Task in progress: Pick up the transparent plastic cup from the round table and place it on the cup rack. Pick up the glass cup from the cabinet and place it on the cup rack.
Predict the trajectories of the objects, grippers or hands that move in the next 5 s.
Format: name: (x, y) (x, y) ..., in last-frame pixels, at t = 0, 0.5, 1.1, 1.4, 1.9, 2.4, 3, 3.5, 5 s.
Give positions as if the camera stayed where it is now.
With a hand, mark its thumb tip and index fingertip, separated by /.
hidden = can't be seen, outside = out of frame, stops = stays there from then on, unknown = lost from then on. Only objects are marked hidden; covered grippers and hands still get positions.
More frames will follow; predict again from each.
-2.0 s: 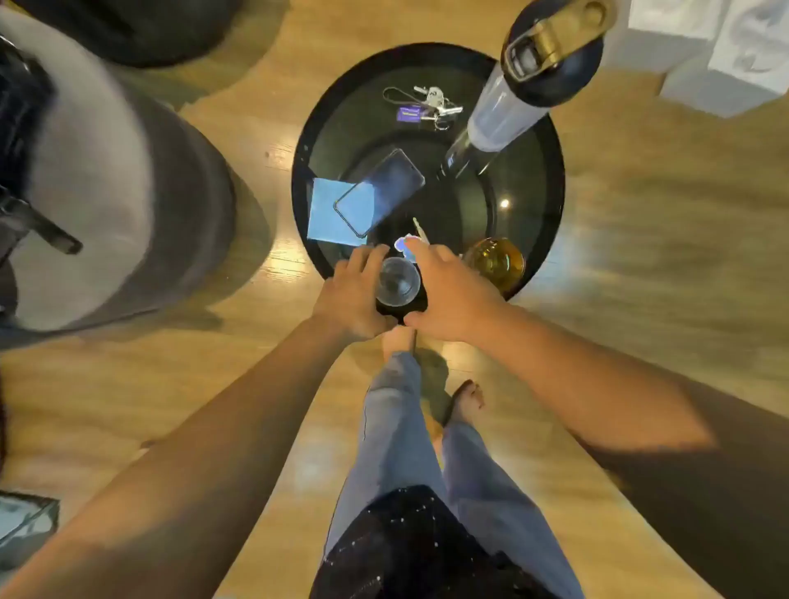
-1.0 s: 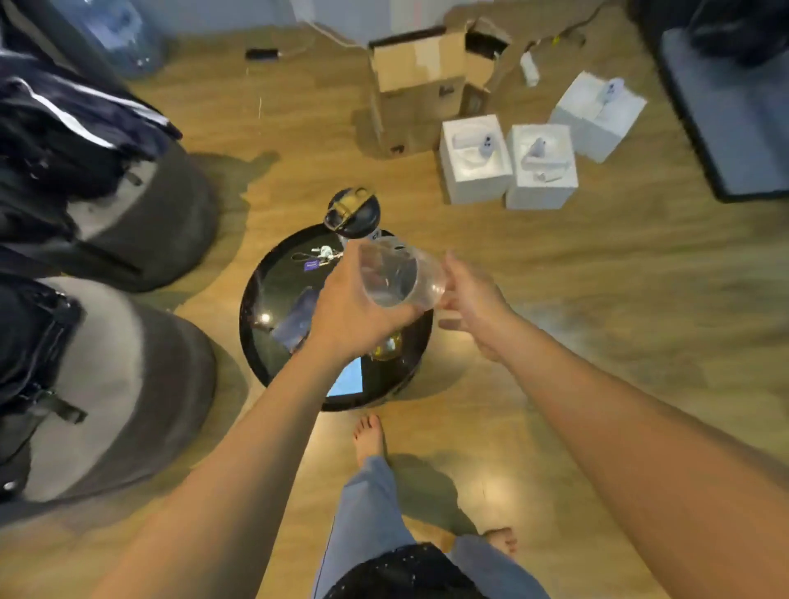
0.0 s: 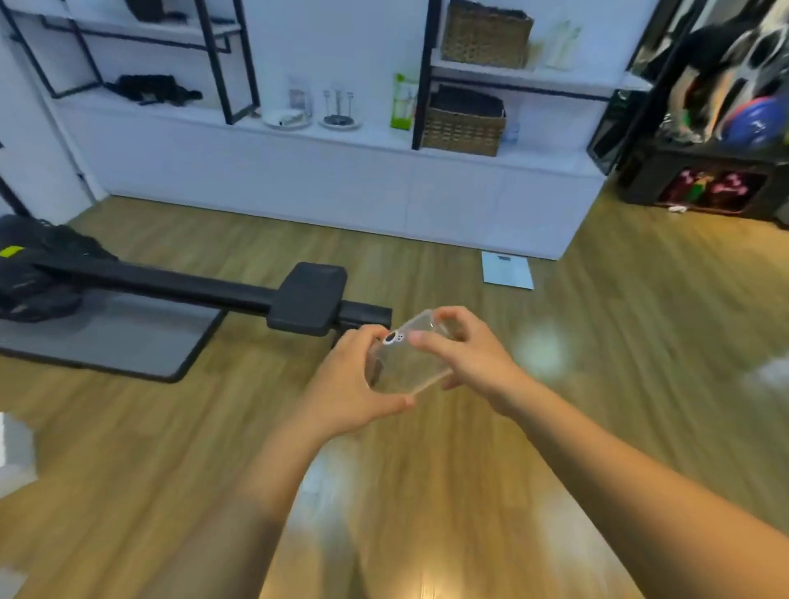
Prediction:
transparent plastic cup: (409, 353) (489, 199) (481, 138) (464, 107) (404, 66) (348, 62) (321, 70) (321, 95) (336, 98)
left hand: (418, 401)/(395, 338) (504, 220)/(481, 200) (487, 159)/(477, 139) (470, 121)/(460, 105) (412, 79)/(397, 62) (350, 79)/(334, 65) (323, 78)/(316, 70) (319, 94)/(316, 91) (403, 18)/(392, 32)
right hand: (407, 332)/(427, 316) (473, 203)/(482, 169) (474, 143)/(475, 117) (458, 108)/(459, 102) (400, 77)/(392, 69) (345, 70)/(342, 61) (323, 79)/(320, 67) (319, 97)/(322, 94) (417, 18)/(407, 36)

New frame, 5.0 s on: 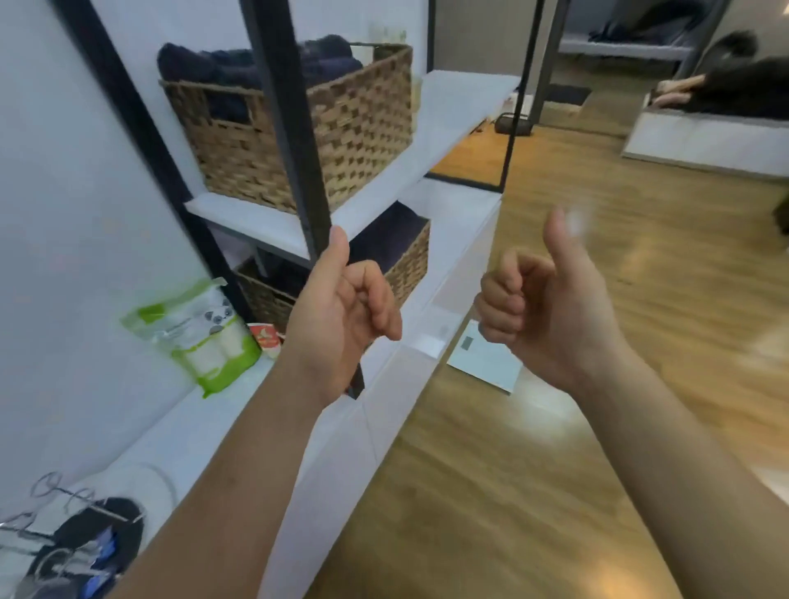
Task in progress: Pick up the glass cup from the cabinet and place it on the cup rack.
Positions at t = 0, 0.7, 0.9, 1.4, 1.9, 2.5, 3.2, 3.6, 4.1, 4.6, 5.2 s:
pale yellowish glass cup: (408, 108) (408, 108) (408, 108) (408, 108) (408, 108) (402, 93) (442, 86) (504, 79) (552, 206) (532, 462) (42, 510)
left hand: (343, 233)/(377, 315) outside outside (699, 70)/(683, 103) (521, 90)/(497, 73) (424, 94)/(386, 99) (458, 83)/(426, 90) (503, 70)/(470, 91) (555, 221)/(523, 210) (561, 505)/(488, 588) outside
right hand: (544, 214)/(523, 297) outside outside (733, 73)/(745, 96) (556, 86)/(545, 58) (418, 97)/(396, 109) (449, 115)/(435, 88) (524, 89)/(491, 50) (607, 182)/(520, 181) (582, 480)/(460, 475) (27, 536)/outside

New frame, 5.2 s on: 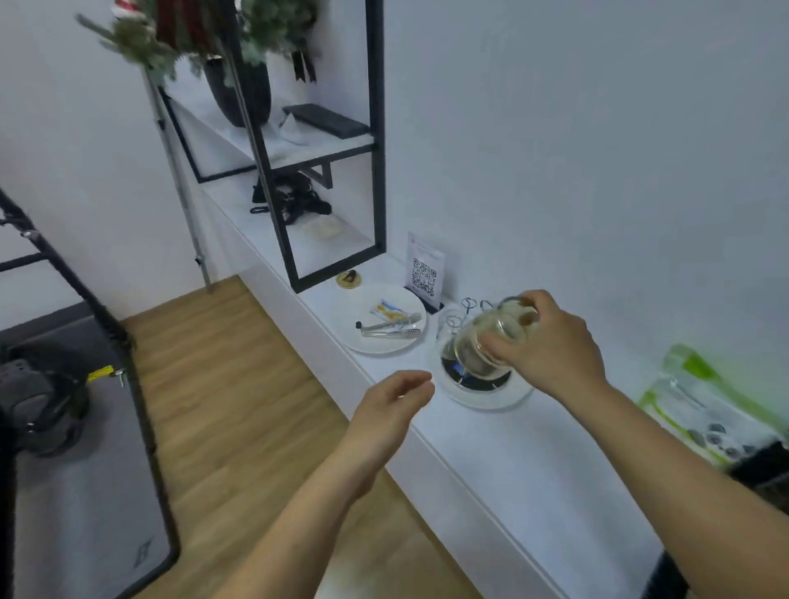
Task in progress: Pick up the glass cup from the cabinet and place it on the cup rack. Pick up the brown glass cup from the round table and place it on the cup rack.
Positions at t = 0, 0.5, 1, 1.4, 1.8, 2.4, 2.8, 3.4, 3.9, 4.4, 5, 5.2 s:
pale yellowish glass cup: (493, 340) (517, 274) (501, 315) (498, 323) (511, 327) stops
left hand: (430, 385)/(437, 375) (469, 275)/(468, 272) (463, 289)/(464, 287) (457, 289)/(458, 285) (500, 279)/(506, 271) outside unknown
right hand: (479, 337)/(511, 302) (503, 265)/(528, 249) (482, 305)/(505, 297) (478, 316)/(502, 301) (523, 299)/(547, 285) outside unknown

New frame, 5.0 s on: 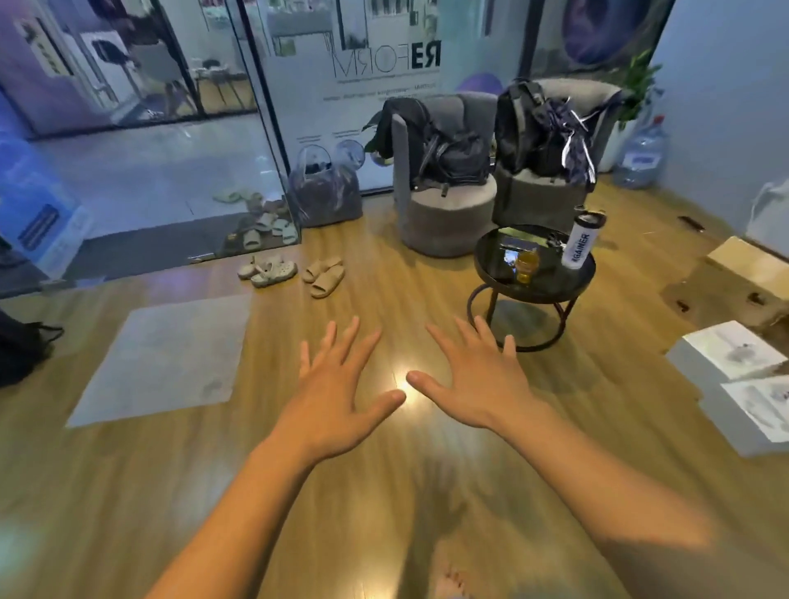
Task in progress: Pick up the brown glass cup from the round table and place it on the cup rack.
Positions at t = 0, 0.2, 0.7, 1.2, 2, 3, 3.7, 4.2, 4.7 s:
brown glass cup with label: (526, 266) (526, 266) (526, 266) (526, 266) (524, 261) (548, 137) (646, 385) hidden hidden
left hand: (404, 390)/(382, 323) (432, 303)/(413, 257) (473, 225)/(466, 201) (490, 217)/(492, 193) (511, 245)/(508, 242) (543, 144)/(564, 140) (686, 327)/(714, 413) unknown
right hand: (409, 371)/(429, 318) (440, 294)/(455, 257) (478, 218)/(497, 193) (506, 225)/(524, 209) (516, 264)/(524, 260) (543, 122)/(583, 116) (624, 324)/(749, 433) unknown

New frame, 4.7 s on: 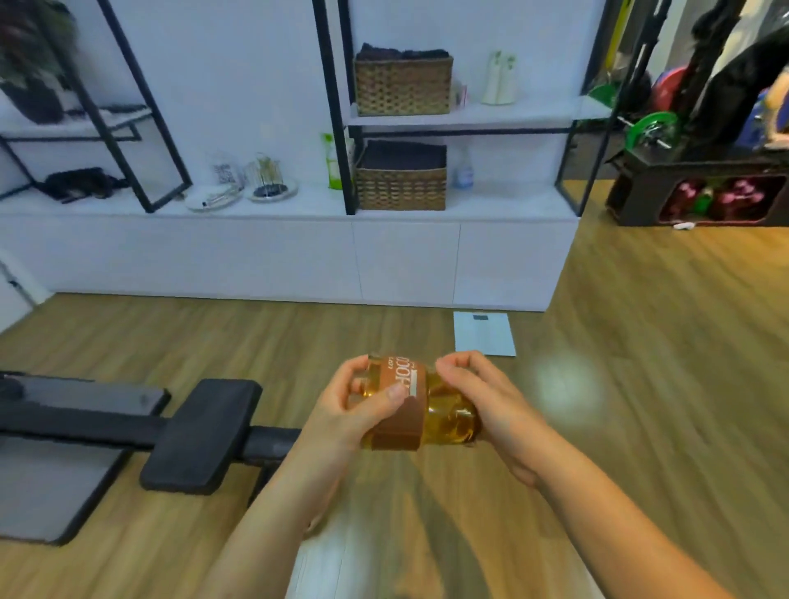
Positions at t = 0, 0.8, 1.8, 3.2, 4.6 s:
brown glass cup with label: (417, 403) (397, 186) (252, 151) (270, 165) (266, 170)
left hand: (403, 397)/(391, 362) (383, 184)/(396, 189) (259, 155)/(251, 159) (256, 170)/(255, 166) (253, 168)/(257, 162)
right hand: (432, 362)/(434, 373) (403, 170)/(407, 179) (240, 145)/(246, 151) (263, 170)/(277, 166) (272, 169)/(277, 163)

